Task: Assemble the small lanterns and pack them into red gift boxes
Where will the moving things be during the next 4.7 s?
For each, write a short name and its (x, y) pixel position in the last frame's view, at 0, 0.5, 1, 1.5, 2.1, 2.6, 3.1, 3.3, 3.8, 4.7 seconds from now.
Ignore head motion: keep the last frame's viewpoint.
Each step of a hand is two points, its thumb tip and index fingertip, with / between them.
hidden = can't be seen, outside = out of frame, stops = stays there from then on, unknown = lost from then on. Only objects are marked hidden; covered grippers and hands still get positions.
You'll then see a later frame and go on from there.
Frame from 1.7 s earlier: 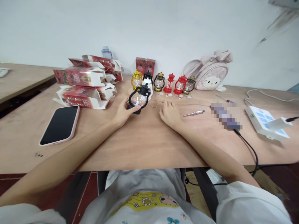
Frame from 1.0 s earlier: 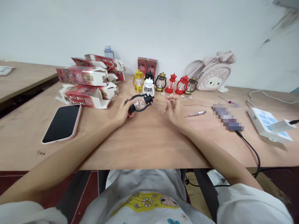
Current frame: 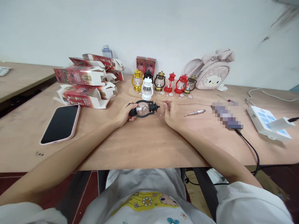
small black lantern: (143, 109) (144, 110) (143, 110) (144, 113) (143, 114) (143, 113) (143, 113) (144, 113) (145, 115) (142, 113)
right hand: (165, 103)/(163, 103) (164, 104)/(163, 104) (161, 105)/(160, 104) (160, 109)/(156, 109) (159, 110)/(154, 110) (160, 110)/(155, 110) (160, 109)/(155, 110) (160, 109)/(156, 110) (160, 109)/(156, 110) (157, 109)/(159, 109)

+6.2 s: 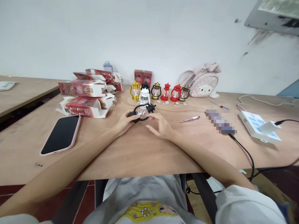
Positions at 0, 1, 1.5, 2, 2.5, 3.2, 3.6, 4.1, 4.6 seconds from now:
small black lantern: (143, 113) (169, 110) (171, 108) stops
red gift box: (82, 88) (82, 88) (82, 88) (113, 98) (152, 109) (145, 116) (141, 117) (138, 116) (136, 115)
left hand: (141, 116)/(137, 113) (117, 106)/(116, 101) (98, 103)/(95, 99) unknown
right hand: (148, 125)/(149, 115) (165, 106)/(172, 103) (170, 106)/(177, 101) (155, 119)/(158, 110) (156, 114)/(154, 106) (148, 128)/(151, 108) (148, 123)/(151, 105) (150, 125)/(149, 121) (150, 122)/(153, 119)

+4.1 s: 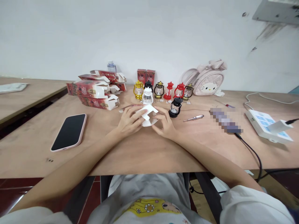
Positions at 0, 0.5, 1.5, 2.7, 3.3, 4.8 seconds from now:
red gift box: (142, 114) (140, 114) (138, 113) (134, 112) (136, 107) (138, 108)
left hand: (145, 122)/(147, 119) (146, 125)/(146, 124) (144, 122)/(141, 122) (144, 119)/(148, 118) (146, 121)/(150, 119) (148, 124)/(152, 120)
right hand: (153, 123)/(152, 119) (153, 121)/(156, 118) (157, 119)/(157, 124) (151, 118)/(152, 119) (150, 122)/(159, 123) (147, 124)/(155, 125)

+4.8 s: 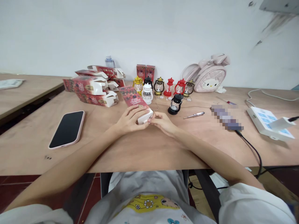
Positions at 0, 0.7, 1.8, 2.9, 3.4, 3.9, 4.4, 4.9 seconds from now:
red gift box: (136, 105) (136, 104) (136, 106) (134, 104) (137, 107) (136, 113) stops
left hand: (148, 121)/(152, 117) (146, 121)/(151, 119) (146, 119)/(148, 118) (145, 118)/(149, 117) (143, 117)/(150, 110) (145, 118)/(146, 106) (144, 118)/(144, 109) (145, 122)/(146, 112)
right hand: (147, 121)/(155, 122) (147, 121)/(154, 118) (149, 115)/(151, 112) (149, 116)/(151, 112) (151, 116)/(153, 106) (154, 115)/(152, 108) (152, 115)/(152, 110) (149, 121)/(149, 104)

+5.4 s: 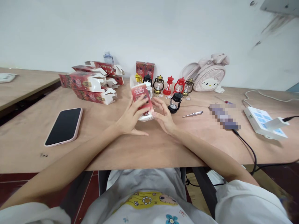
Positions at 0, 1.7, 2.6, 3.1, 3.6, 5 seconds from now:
small black lantern: (175, 103) (131, 91) (146, 86) (147, 86) (145, 94) (146, 106)
red gift box: (142, 101) hidden (141, 112) (141, 112) hidden (143, 112)
right hand: (151, 114)/(152, 99) (142, 81)/(137, 78) (143, 87)/(153, 61) (145, 84)/(152, 65) (139, 100)/(138, 79) (148, 98)/(141, 103)

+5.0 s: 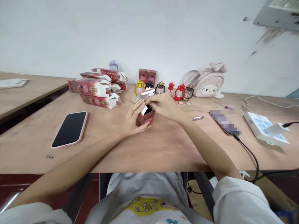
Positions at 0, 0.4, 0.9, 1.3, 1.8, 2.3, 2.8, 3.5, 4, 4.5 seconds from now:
left hand: (150, 123)/(146, 104) (149, 123)/(147, 111) (149, 124)/(144, 105) (148, 123)/(146, 105) (147, 123)/(143, 107) (147, 122)/(146, 104) (147, 123)/(144, 101) (147, 123)/(139, 99) (147, 123)/(137, 99) unknown
right hand: (151, 102)/(144, 107) (154, 102)/(152, 87) (147, 109)/(139, 96) (150, 103)/(140, 97) (148, 107)/(139, 101) (147, 106)/(141, 106) (145, 113)/(143, 106) (143, 108)/(139, 99) (141, 111)/(136, 100) (143, 118)/(138, 102)

